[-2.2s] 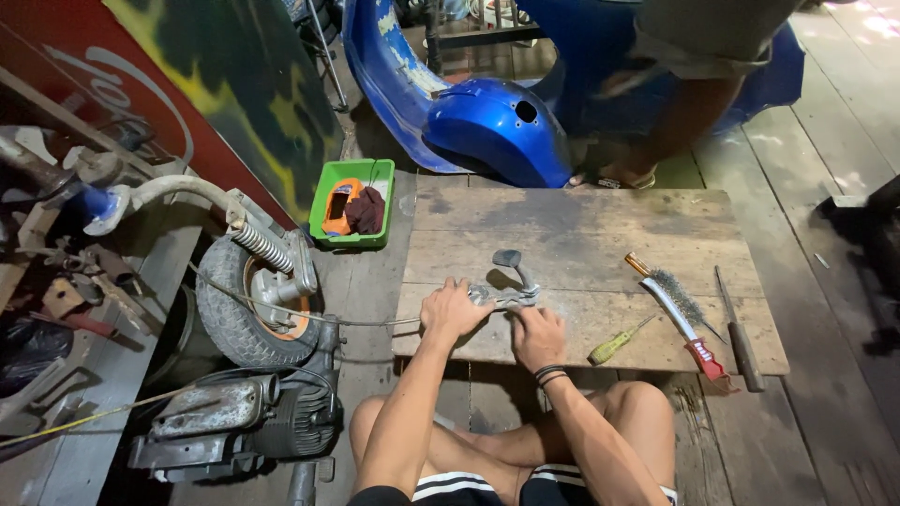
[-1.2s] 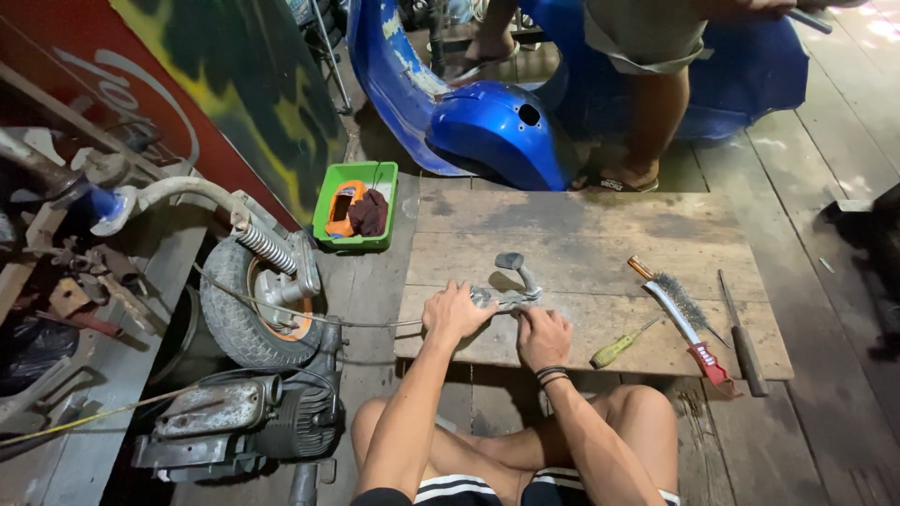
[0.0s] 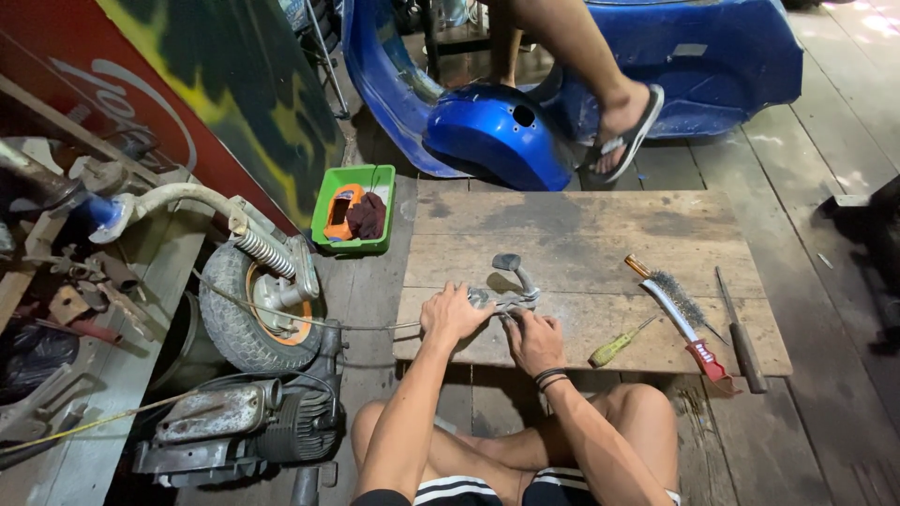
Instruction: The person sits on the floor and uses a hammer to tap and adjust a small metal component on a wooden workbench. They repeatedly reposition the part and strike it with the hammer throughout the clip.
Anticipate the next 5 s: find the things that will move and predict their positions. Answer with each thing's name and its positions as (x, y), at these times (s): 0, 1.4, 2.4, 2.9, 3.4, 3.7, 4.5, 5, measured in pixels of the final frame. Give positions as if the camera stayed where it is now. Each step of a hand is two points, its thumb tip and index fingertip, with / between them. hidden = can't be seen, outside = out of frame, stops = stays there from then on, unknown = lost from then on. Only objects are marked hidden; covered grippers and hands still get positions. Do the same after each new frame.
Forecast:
grey metal pedal assembly with cable: (506, 297) (497, 301) (489, 308) (490, 309) (489, 309) (491, 308) (507, 305) (502, 310)
left hand: (499, 303)/(467, 294) (494, 318)/(462, 300) (492, 326)/(457, 293) (492, 327)/(458, 292) (493, 328)/(458, 293) (497, 327)/(459, 294) (511, 328)/(465, 286) (505, 330)/(463, 288)

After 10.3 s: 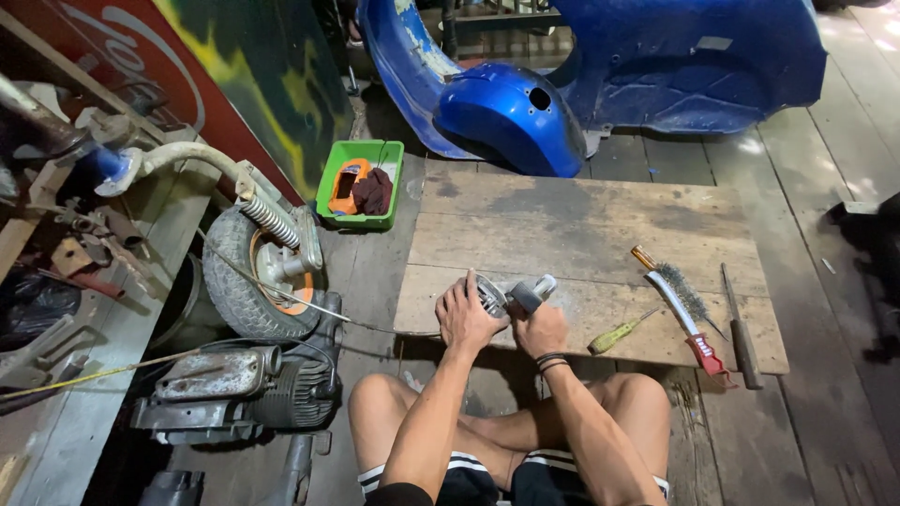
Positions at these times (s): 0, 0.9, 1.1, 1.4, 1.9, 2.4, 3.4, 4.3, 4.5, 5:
right hand: (520, 311)/(526, 311) (516, 312)/(527, 315) (537, 310)/(541, 299) (517, 314)/(526, 314) (527, 317)/(532, 314) (532, 313)/(535, 311) (538, 312)/(541, 303) (517, 312)/(527, 313) (537, 310)/(539, 302) (524, 312)/(534, 316)

